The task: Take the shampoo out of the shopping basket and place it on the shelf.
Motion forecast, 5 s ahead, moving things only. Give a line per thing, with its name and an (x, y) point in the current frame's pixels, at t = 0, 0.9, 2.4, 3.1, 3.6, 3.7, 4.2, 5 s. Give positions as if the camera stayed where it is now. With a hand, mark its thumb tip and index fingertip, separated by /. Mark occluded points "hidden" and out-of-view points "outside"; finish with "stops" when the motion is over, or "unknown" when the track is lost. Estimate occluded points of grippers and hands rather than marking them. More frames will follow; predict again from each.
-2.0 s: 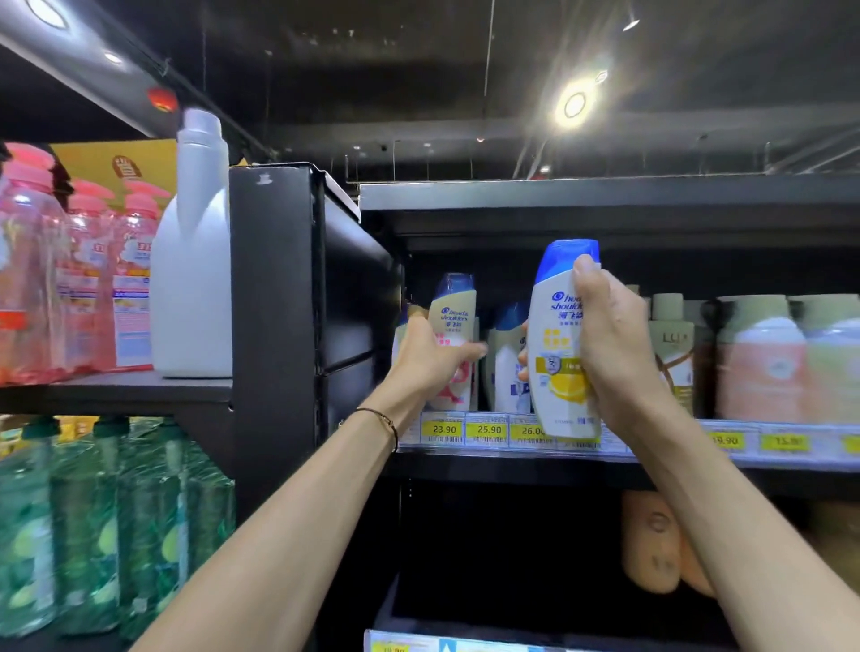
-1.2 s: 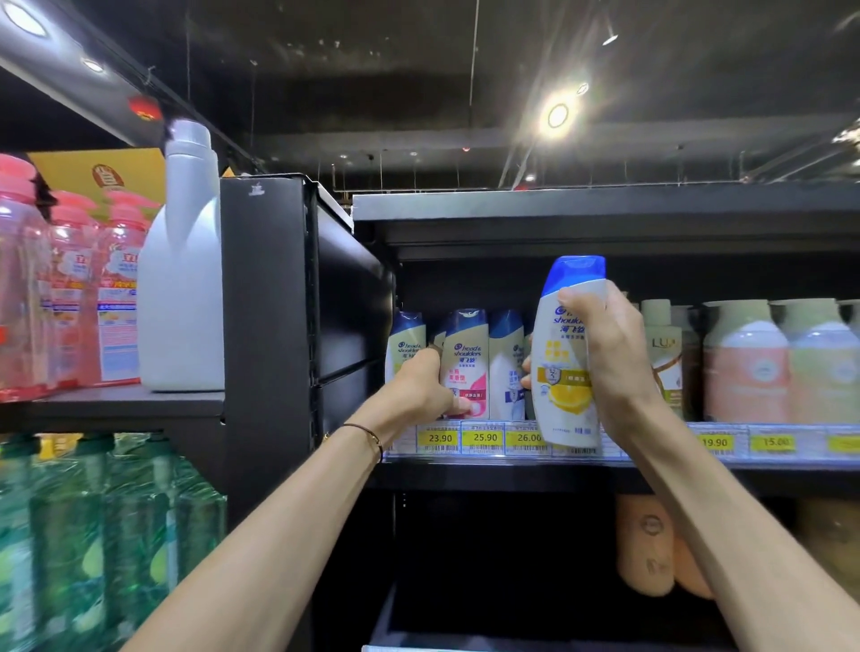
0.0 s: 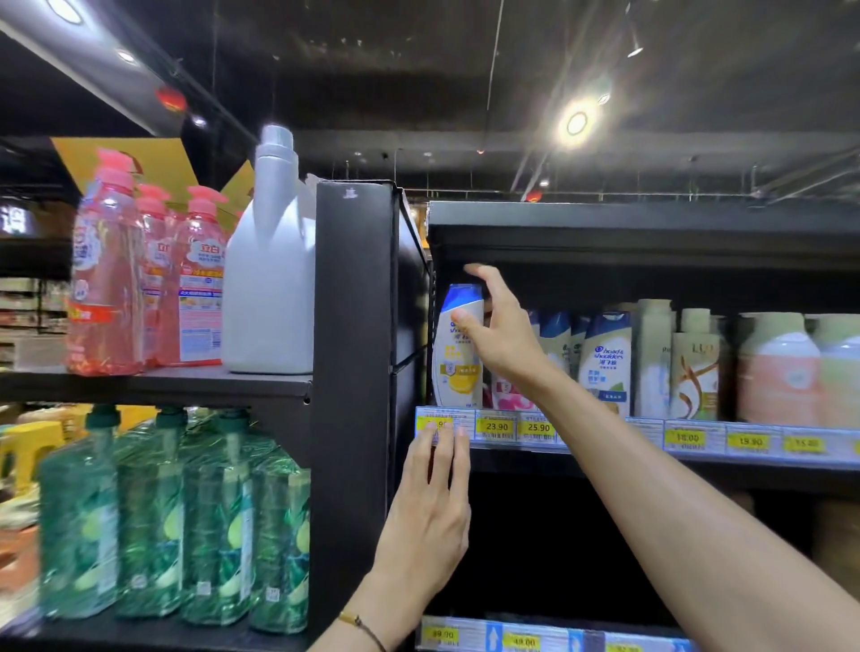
amber Head & Shoulders pump bottle: (399, 536) (399, 536) (399, 536) (399, 536) outside outside outside outside
amber Head & Shoulders pump bottle: (422, 532) (422, 532) (422, 532) (422, 532) (422, 532) (422, 532) outside outside
left hand: (444, 499)/(444, 433) (430, 516)/(444, 442) outside outside unknown
right hand: (457, 312)/(462, 268) (458, 363)/(456, 301) outside outside unknown

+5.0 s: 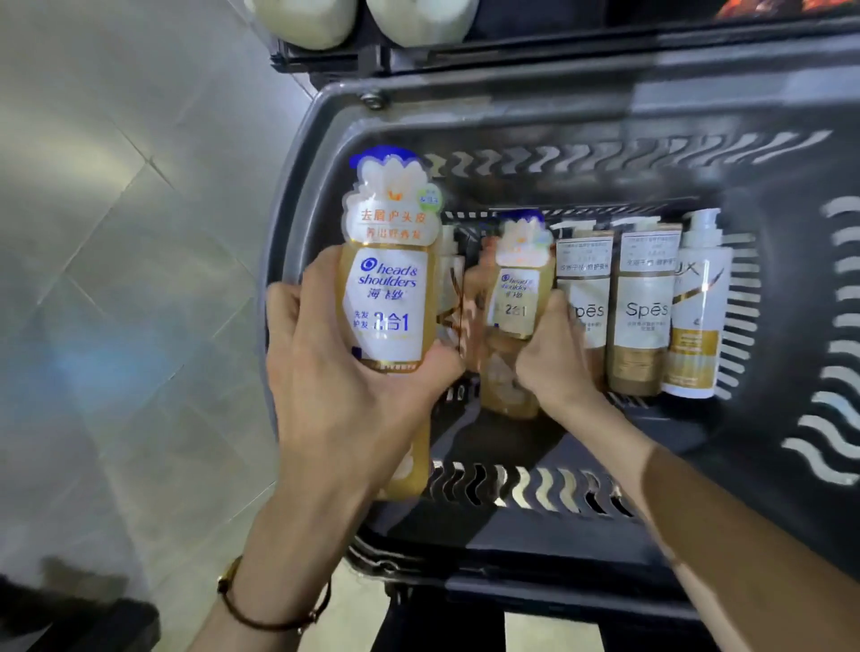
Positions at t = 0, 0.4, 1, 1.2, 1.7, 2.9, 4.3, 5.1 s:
right hand: (497, 338)/(530, 300) outside unknown

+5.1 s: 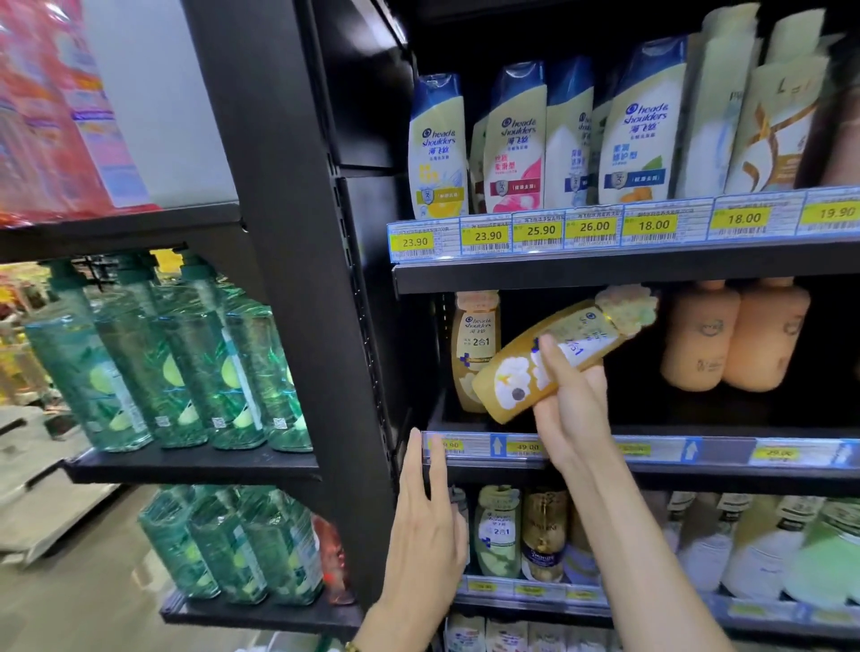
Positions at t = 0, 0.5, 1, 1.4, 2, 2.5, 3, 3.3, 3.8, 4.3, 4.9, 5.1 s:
amber Head & Shoulders pump bottle: (558, 354) (464, 367) (454, 370) stops
left hand: (458, 511)/(437, 438) (467, 522)/(437, 453) (468, 520)/(440, 452) (462, 520)/(438, 452) outside/(328, 640) outside outside outside outside outside outside outside
right hand: (539, 343)/(551, 331) (447, 387)/(461, 370) (446, 404)/(469, 380) (446, 410)/(479, 381) (408, 650)/(430, 603) outside outside outside outside outside outside outside

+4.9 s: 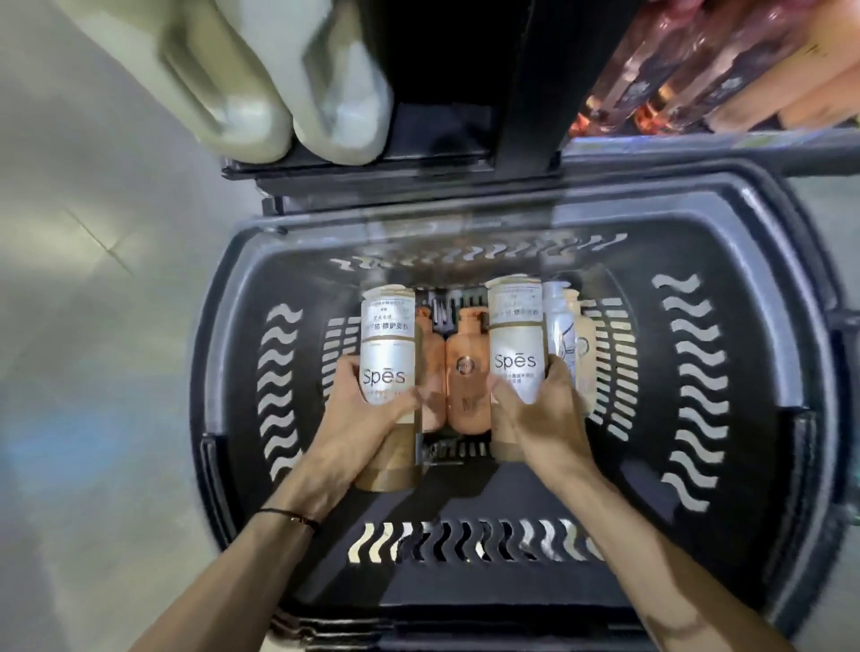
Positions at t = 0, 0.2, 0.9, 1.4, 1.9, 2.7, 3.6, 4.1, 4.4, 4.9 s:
brown Spes pump bottle: (387, 387) (377, 404) hidden hidden hidden hidden hidden hidden hidden hidden
brown Spes pump bottle: (517, 368) (551, 388) hidden hidden hidden hidden hidden hidden hidden hidden
left hand: (425, 395)/(386, 366) (433, 451)/(366, 377) unknown
right hand: (490, 372)/(522, 364) (520, 400)/(547, 382) unknown

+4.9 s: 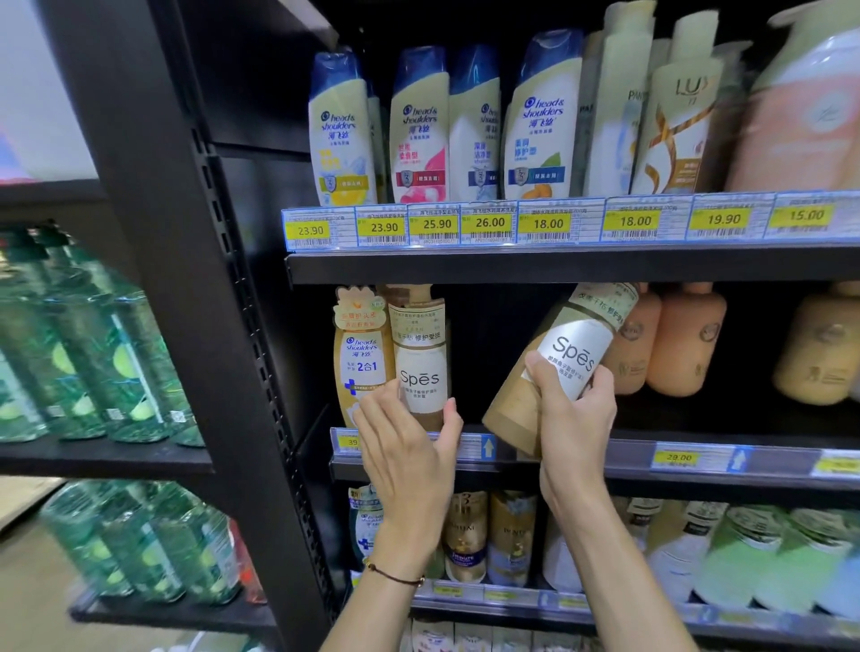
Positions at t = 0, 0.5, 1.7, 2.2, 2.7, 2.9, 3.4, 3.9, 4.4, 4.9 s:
brown Spes pump bottle: (562, 367) (526, 352) (482, 364) stops
left hand: (445, 402)/(399, 391) (373, 438)/(366, 426) (380, 456)/(370, 422) (269, 614)/(269, 573) outside outside outside outside outside outside
right hand: (534, 354)/(560, 360) (486, 350)/(532, 351) (465, 421)/(507, 385) (327, 630)/(372, 575) outside outside outside outside outside outside

